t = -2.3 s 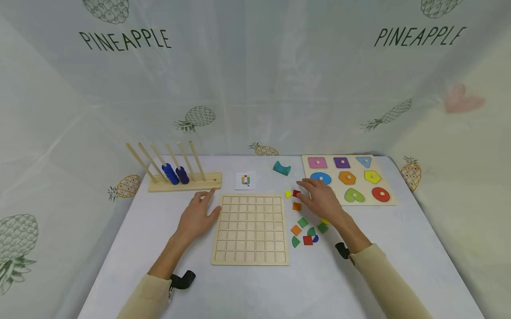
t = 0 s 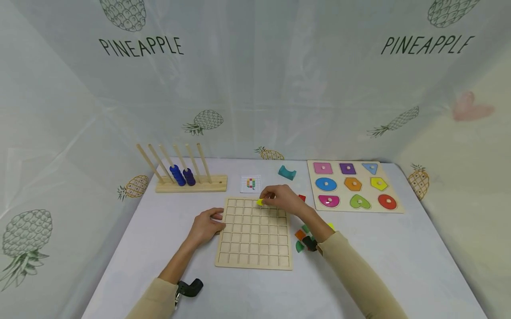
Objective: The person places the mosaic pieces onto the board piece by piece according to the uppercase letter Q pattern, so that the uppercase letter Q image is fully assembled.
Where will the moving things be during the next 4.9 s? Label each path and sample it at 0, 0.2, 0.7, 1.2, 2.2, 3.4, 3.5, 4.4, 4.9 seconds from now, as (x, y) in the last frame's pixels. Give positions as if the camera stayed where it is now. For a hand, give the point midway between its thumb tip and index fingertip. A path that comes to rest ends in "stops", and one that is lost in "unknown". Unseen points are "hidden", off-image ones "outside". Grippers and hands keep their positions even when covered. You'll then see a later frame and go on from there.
yellow quarter-circle tile: (260, 202) (253, 206) (246, 212) stops
right hand: (263, 203) (255, 206) (246, 211) (247, 212) (247, 212) (287, 206) (292, 203) (303, 199) (303, 200)

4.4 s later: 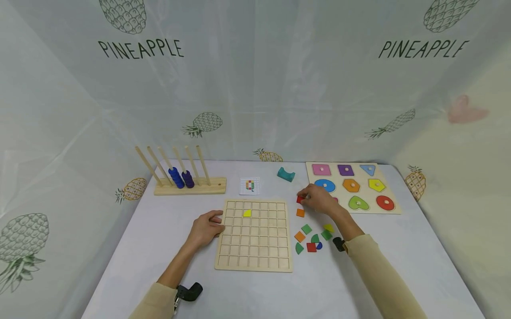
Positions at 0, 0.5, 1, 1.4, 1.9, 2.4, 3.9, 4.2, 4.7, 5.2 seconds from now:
red square tile: (300, 199) (300, 200) (300, 200) (300, 201) (299, 202) (297, 201) (266, 204) (259, 209) (255, 212) (255, 213)
right hand: (302, 201) (302, 202) (301, 203) (301, 203) (299, 203) (298, 202) (266, 203) (259, 208) (256, 211) (255, 213)

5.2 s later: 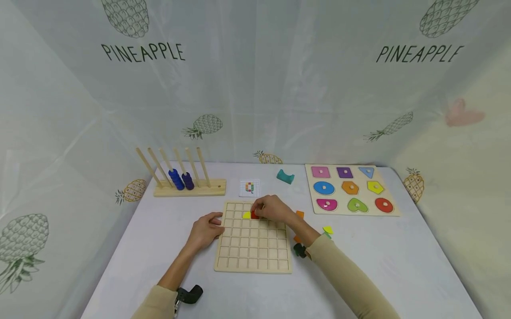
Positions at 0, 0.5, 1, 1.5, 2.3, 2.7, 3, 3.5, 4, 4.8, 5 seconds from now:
right hand: (254, 215) (254, 215) (255, 214) (255, 215) (254, 215) (254, 215) (254, 215) (275, 213) (318, 222) (331, 233) (331, 234)

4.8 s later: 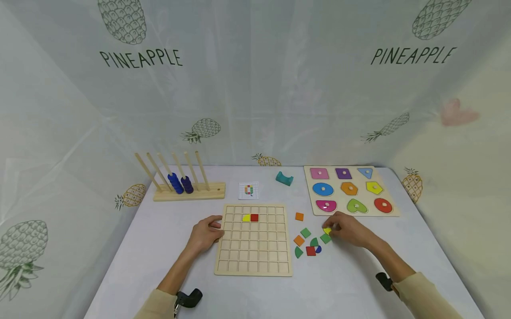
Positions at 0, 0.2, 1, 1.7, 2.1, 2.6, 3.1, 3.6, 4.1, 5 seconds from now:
yellow quarter-circle tile: (327, 230) (328, 231) (328, 232) (325, 229) (320, 224) (301, 221) (279, 219) (271, 218) (266, 215) (263, 217)
right hand: (330, 234) (330, 234) (330, 236) (327, 233) (320, 229) (297, 226) (277, 223) (267, 221) (264, 218) (262, 218)

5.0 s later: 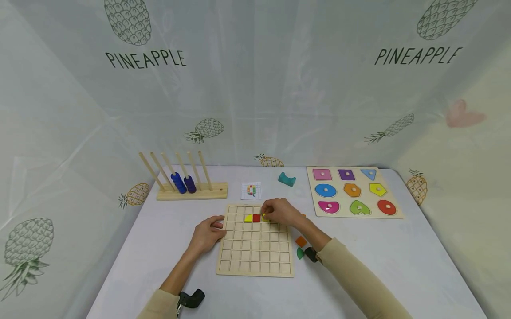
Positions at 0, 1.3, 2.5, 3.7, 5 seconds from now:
right hand: (264, 218) (262, 220) (262, 220) (266, 219) (311, 236)

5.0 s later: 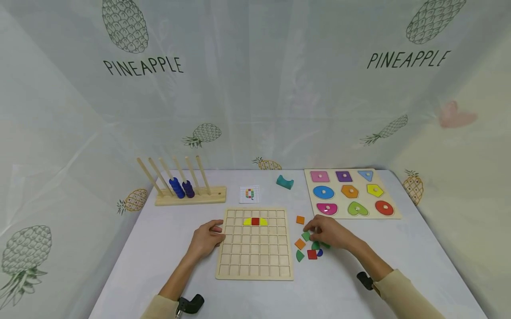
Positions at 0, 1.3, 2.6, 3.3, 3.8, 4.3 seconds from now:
green square tile: (307, 236) (307, 237) (299, 227) (277, 227) (267, 226) (264, 229)
right hand: (309, 238) (310, 239) (303, 229) (281, 228) (269, 227) (266, 230)

